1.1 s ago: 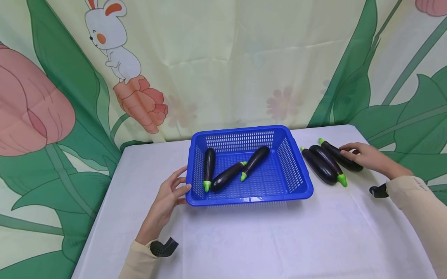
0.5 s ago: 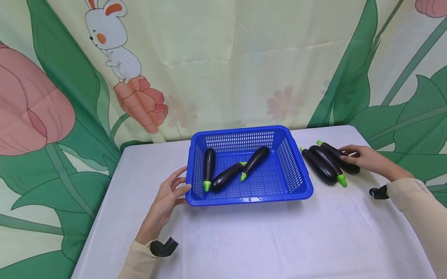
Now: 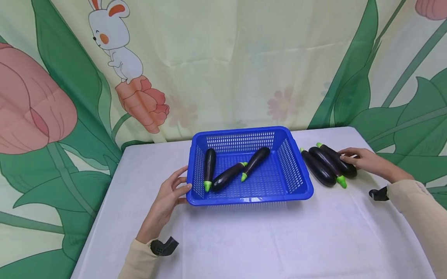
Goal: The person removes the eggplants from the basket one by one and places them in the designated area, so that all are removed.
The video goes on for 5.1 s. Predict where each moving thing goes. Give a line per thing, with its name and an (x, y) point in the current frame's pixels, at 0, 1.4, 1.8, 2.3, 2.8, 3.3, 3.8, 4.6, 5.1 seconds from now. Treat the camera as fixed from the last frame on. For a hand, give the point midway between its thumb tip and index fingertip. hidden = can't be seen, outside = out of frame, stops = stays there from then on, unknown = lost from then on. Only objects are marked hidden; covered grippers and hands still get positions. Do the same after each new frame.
dark purple eggplant: (256, 162) (256, 162) (256, 162) (256, 162) (252, 164) (247, 167) (243, 169) (242, 162) (255, 158)
blue plastic basket: (249, 167) (249, 167) (249, 167) (249, 167) (246, 168) (243, 170) (240, 172) stops
left hand: (191, 175) (191, 176) (191, 175) (191, 175) (188, 177) (185, 179) (181, 182) stops
right hand: (344, 156) (305, 143) (284, 145) (262, 153) (253, 158) (250, 164) (249, 166) (249, 163) (260, 161)

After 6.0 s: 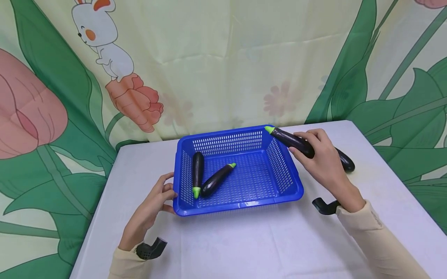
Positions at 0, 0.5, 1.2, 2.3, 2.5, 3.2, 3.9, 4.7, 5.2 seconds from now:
dark purple eggplant: (291, 141) (309, 148) (306, 162) (306, 169) (306, 169) (313, 175) stops
right hand: (297, 143) (314, 150) (313, 164) (315, 170) (315, 171) (319, 169) (301, 162) (262, 147) (240, 148)

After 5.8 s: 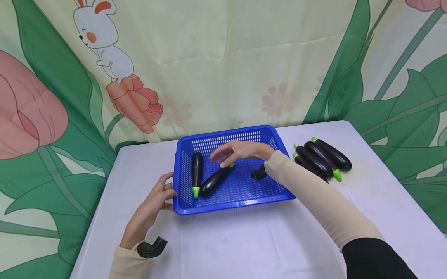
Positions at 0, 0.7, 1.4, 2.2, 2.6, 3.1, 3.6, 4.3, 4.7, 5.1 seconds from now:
dark purple eggplant: (216, 180) (214, 180) (215, 177) (229, 143) (256, 125) (296, 116) (328, 126) (338, 146) (338, 148) (339, 150)
right hand: (218, 164) (217, 178) (219, 176) (233, 141) (261, 122) (302, 113) (335, 121) (348, 142) (348, 146) (348, 147)

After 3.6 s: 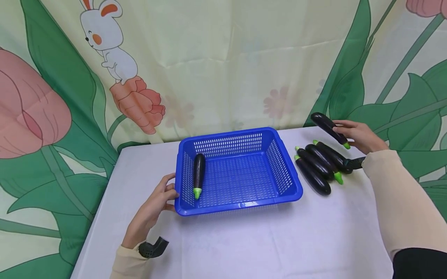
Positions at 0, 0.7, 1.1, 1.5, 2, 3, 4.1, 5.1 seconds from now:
dark purple eggplant: (330, 129) (340, 149) (340, 151) stops
right hand: (337, 124) (349, 145) (350, 149) (349, 150) (349, 142) (301, 131) (224, 155) (199, 171)

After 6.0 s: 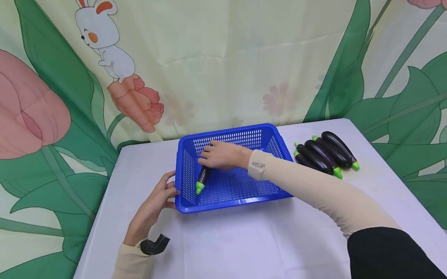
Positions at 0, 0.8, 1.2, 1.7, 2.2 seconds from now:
dark purple eggplant: (205, 173) (243, 153) (279, 140) (314, 159) hidden
right hand: (209, 164) (252, 151) (292, 141) (326, 161) unknown

